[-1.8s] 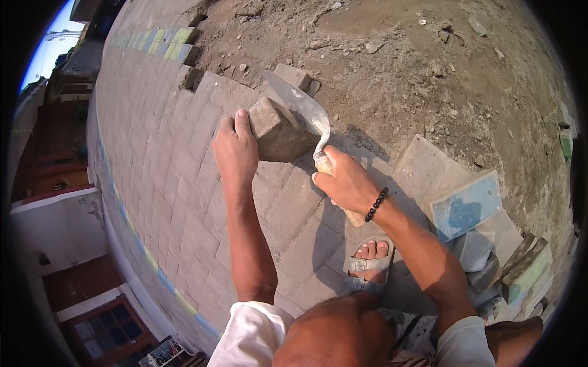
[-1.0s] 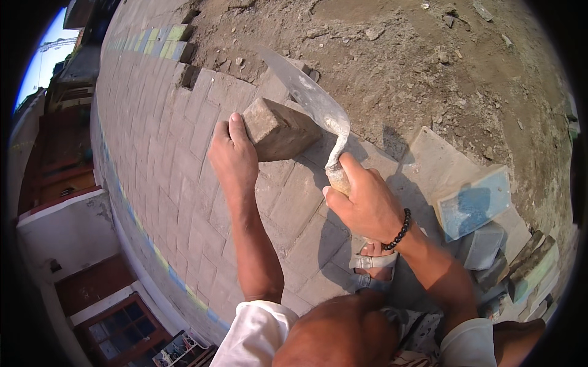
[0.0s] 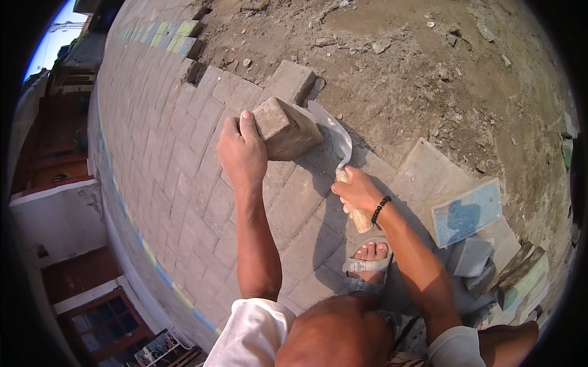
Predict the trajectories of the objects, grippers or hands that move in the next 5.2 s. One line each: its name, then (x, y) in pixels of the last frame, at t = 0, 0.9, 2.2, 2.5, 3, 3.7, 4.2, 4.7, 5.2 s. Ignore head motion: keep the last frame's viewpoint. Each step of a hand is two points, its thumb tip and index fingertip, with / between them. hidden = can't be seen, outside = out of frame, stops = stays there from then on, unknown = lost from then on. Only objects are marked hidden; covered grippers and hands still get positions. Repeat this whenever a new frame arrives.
metal trowel with wooden handle: (342, 151) (400, 73) (324, 131) (288, 172) (341, 127) (338, 195) (381, 157) (377, 166) (352, 129)
rectangular paving block with green paint patch: (287, 130) (276, 132) (257, 162) (259, 160) (256, 164) (310, 171) (306, 181) (313, 170) (309, 176)
left hand: (244, 113)/(245, 129) (242, 135)/(238, 121) (254, 183)/(224, 172) (259, 178)/(226, 169) (258, 187)/(228, 174) (280, 195)/(272, 191) (279, 195)/(279, 193) (312, 208)/(286, 163) (309, 214)/(284, 169)
right hand: (333, 184)/(335, 182) (416, 126)/(422, 106) (350, 169)/(354, 159) (317, 231)/(322, 205) (361, 162)/(367, 150) (370, 232)/(370, 218) (386, 205)/(392, 182) (380, 218)/(384, 198) (361, 177)/(361, 167)

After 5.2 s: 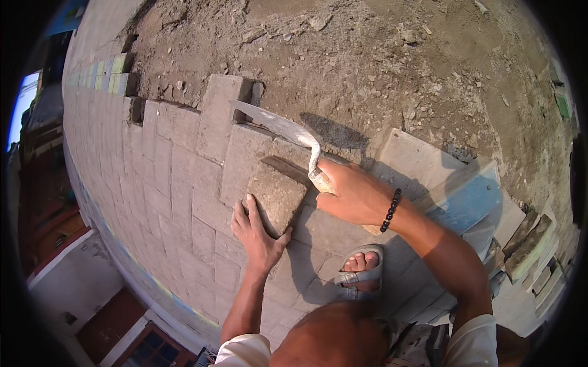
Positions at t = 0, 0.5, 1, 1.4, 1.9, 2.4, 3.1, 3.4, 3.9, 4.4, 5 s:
metal trowel with wooden handle: (306, 139) (320, 163) (353, 152) (304, 214) (387, 158) (348, 67) (283, 130) (336, 13) (322, 168) (268, 217) (243, 152)
rectangular paving block with green paint patch: (277, 195) (276, 195) (275, 200) (267, 201) (276, 198) (243, 272) (241, 266) stops
left hand: (289, 232)/(247, 197) (289, 229)/(247, 195) (288, 240)/(235, 212) (281, 241)/(225, 227) (289, 225)/(246, 183) (265, 277)/(225, 256) (272, 267)/(234, 264) stops
right hand: (328, 199)/(328, 180) (341, 217)/(344, 202) (363, 222)/(366, 198) (351, 243)/(348, 223) (403, 213)/(407, 189) (382, 126)/(382, 101) (333, 121)/(330, 113) (383, 6)/outside (365, 155)/(343, 143) (312, 212)/(280, 193) (288, 136)/(262, 116)

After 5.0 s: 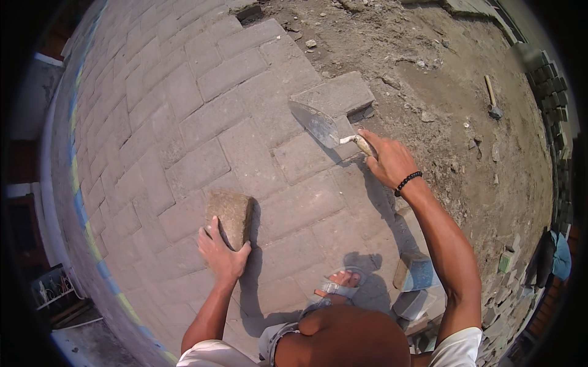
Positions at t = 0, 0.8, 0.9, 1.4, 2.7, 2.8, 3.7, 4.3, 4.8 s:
metal trowel with wooden handle: (331, 135) (478, 213) (488, 237) (471, 311) (449, 320) (449, 326) (458, 358) (455, 349) (456, 348)
rectangular paving block with green paint patch: (229, 221) (265, 232) (329, 235) (433, 289) (434, 284) (434, 278) (440, 277) stops
left hand: (247, 245)/(212, 218) (250, 233)/(231, 204) (313, 235)/(299, 197) (428, 277)/(423, 280) (420, 260)/(417, 249) (417, 266)/(413, 241) (437, 274)/(461, 238) (446, 337)/(464, 315) (400, 350)/(409, 336)
right hand: (378, 157)/(371, 130) (483, 252)/(491, 232) (487, 278)/(497, 259) (462, 340)/(475, 326) (430, 349)/(442, 338) (430, 356)/(441, 345) outside outside/(453, 357) outside/(437, 364)

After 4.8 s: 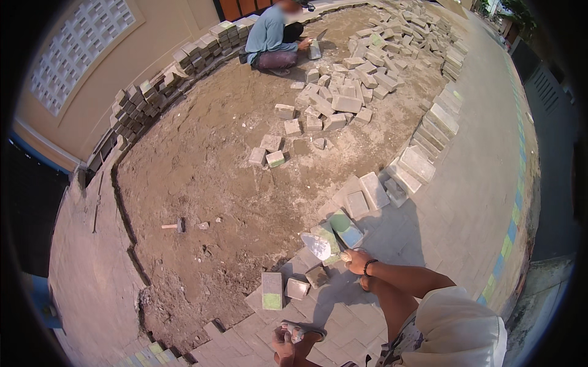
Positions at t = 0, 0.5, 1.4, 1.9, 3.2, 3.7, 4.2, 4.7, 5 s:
metal trowel with wooden handle: (324, 250) (463, 257) (448, 321) (467, 322) (513, 256) (511, 229) (523, 170) (513, 155) (520, 135)
left hand: (287, 335)/(283, 329) outside (236, 341)/(236, 337) (322, 323)/(314, 318) (439, 177)/(431, 177) (453, 182)/(448, 186) (455, 140)/(452, 142) (452, 80)/(447, 81) (465, 104)/(462, 105)
right hand: (348, 264)/(347, 251) (462, 280)/(464, 277) (438, 344)/(440, 346) (458, 339)/(456, 344) (506, 267)/(505, 273) (509, 237)/(508, 242) (524, 179)/(524, 183) (513, 156)/(514, 162) (519, 139)/(520, 143)

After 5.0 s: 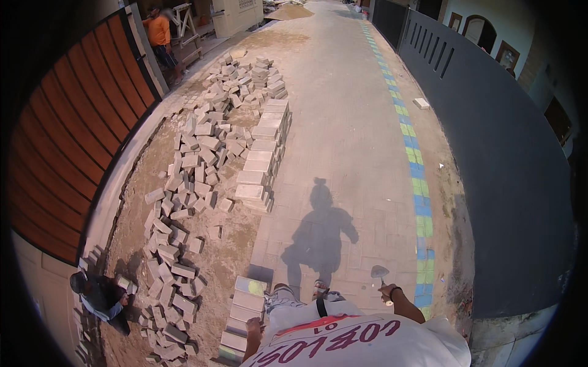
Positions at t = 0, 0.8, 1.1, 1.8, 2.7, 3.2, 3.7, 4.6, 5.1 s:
metal trowel with wooden handle: (380, 275) (328, 216) (299, 181) (254, 167) (253, 210) (259, 224) (250, 221) (228, 235) (227, 236)
left hand: (255, 319)/(255, 315) (228, 283)/(228, 285) (251, 302)/(252, 305) (289, 287)/(292, 289) (238, 259)/(235, 262) (226, 241)/(209, 241) (220, 239)/(207, 233) (224, 247)/(209, 246) (223, 248)/(209, 247)
right hand: (376, 290)/(379, 293) (337, 214)/(341, 214) (311, 189)/(316, 187) (269, 168)/(271, 165) (265, 212)/(265, 211) (268, 228)/(269, 226) (257, 229)/(259, 228) (236, 240)/(236, 238) (233, 242)/(235, 240)

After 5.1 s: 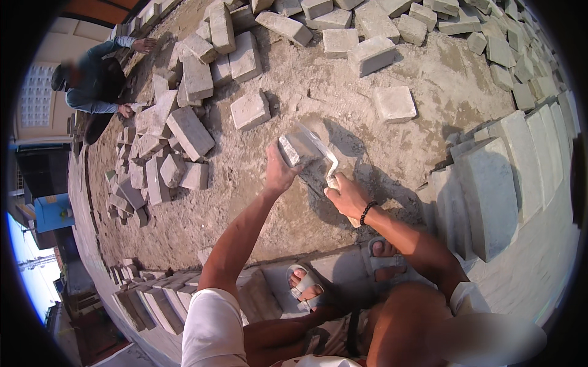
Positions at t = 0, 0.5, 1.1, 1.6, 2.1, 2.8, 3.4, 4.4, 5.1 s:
metal trowel with wooden handle: (331, 161) (336, 161) (357, 161) (357, 173) (343, 163) (364, 159) (372, 168) (349, 196) (350, 198)
small gray half paving block: (300, 149) (302, 147) (307, 169) (300, 172) (303, 164) (317, 159) (324, 166) (308, 172) (313, 188)
left hand: (301, 166)/(277, 137) (304, 166)/(280, 135) (320, 181)/(280, 148) (320, 185)/(286, 157) (317, 178)/(304, 144) (315, 176)/(306, 141) (325, 192)/(302, 153) (322, 190)/(302, 158) (309, 186)/(300, 175)
right hand: (326, 191)/(335, 184) (327, 187)/(334, 185) (351, 196)/(357, 185) (359, 207)/(362, 190) (363, 194)/(358, 175) (360, 193)/(358, 186) (368, 205)/(368, 194) (350, 227)/(351, 213) (349, 229)/(352, 219)

